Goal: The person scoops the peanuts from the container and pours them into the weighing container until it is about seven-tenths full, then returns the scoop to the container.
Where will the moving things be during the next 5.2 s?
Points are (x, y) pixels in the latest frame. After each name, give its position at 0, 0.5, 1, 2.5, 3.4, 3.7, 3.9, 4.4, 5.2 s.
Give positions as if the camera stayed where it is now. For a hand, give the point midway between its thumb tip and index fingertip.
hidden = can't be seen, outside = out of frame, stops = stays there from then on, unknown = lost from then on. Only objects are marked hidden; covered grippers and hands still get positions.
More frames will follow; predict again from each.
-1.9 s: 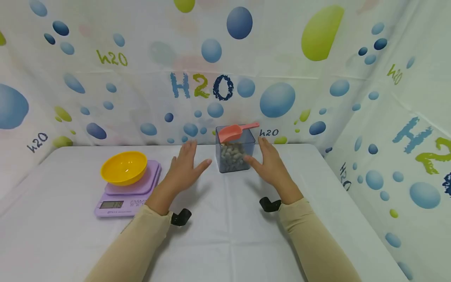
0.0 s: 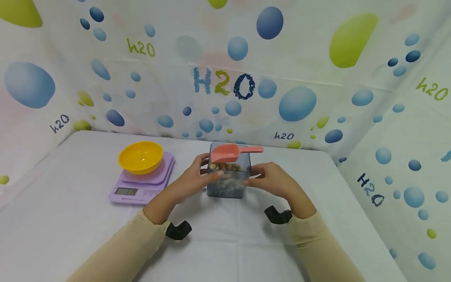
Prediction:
right hand: (240, 178) (244, 151) (236, 152) (237, 162) (234, 155) (232, 154) (230, 155) (234, 157) (243, 152)

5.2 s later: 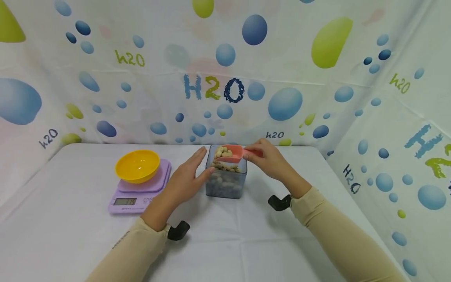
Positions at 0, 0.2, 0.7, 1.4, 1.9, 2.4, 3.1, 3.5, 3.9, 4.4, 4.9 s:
pink plastic scoop: (232, 153) (226, 149) (188, 144) (153, 155) (148, 159) (157, 156) (215, 138) (232, 155) (234, 165) stops
left hand: (205, 158) (190, 155) (129, 157) (123, 164) (123, 165) (124, 165) (141, 154) (191, 157) (209, 160) (208, 160) unknown
right hand: (237, 153) (232, 149) (195, 143) (158, 154) (151, 159) (160, 152) (220, 139) (236, 152) (235, 161) stops

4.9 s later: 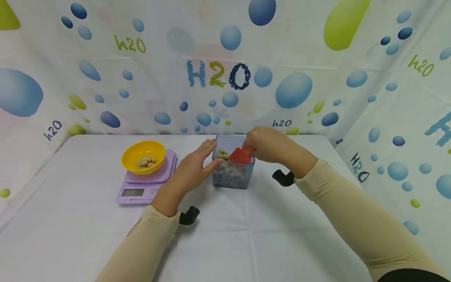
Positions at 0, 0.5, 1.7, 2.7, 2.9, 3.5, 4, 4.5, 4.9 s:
pink plastic scoop: (240, 156) (239, 157) (236, 153) (234, 152) (234, 151) (239, 149) (241, 148) (243, 144) (234, 136)
right hand: (242, 154) (240, 157) (237, 153) (238, 151) (237, 150) (244, 147) (248, 146) (249, 142) (239, 135)

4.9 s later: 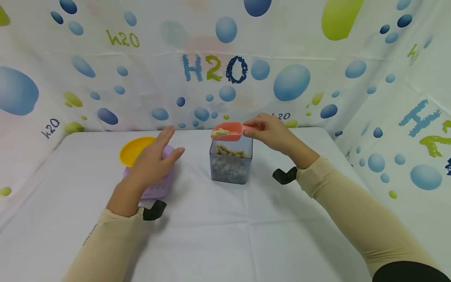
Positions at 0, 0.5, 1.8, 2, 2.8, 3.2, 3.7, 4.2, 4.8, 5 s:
pink plastic scoop: (231, 131) (192, 127) (147, 143) (148, 144) (190, 130) (227, 127) (234, 148) (235, 143) (230, 152) (228, 149)
left hand: (175, 138) (130, 145) (128, 151) (128, 152) (129, 148) (165, 140) (208, 145) (213, 144) stops
right hand: (237, 130) (199, 126) (151, 141) (151, 138) (194, 129) (232, 126) (236, 143) (234, 136) (230, 150) (230, 147)

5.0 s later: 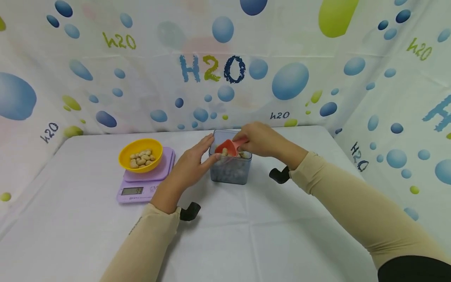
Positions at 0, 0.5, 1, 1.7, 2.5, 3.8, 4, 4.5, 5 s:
pink plastic scoop: (227, 149) (230, 146) (235, 144) (238, 145) (227, 130) (160, 142) (158, 143) (159, 143) (174, 136)
right hand: (229, 148) (232, 143) (241, 141) (245, 142) (233, 128) (161, 140) (160, 140) (160, 141) (177, 135)

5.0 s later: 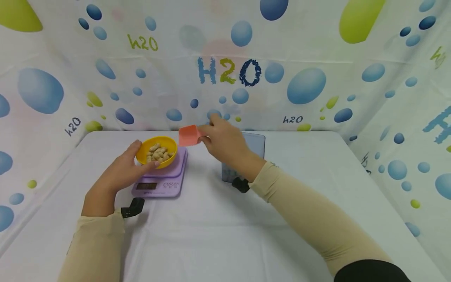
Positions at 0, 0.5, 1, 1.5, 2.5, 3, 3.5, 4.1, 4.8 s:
pink plastic scoop: (190, 136) (234, 127) (247, 145) (245, 151) (239, 152) (240, 145) (241, 147) stops
left hand: (144, 150) (171, 141) (216, 144) (223, 146) (224, 146) unknown
right hand: (193, 135) (238, 126) (250, 140) (246, 152) (240, 152) (244, 143) (246, 145) stops

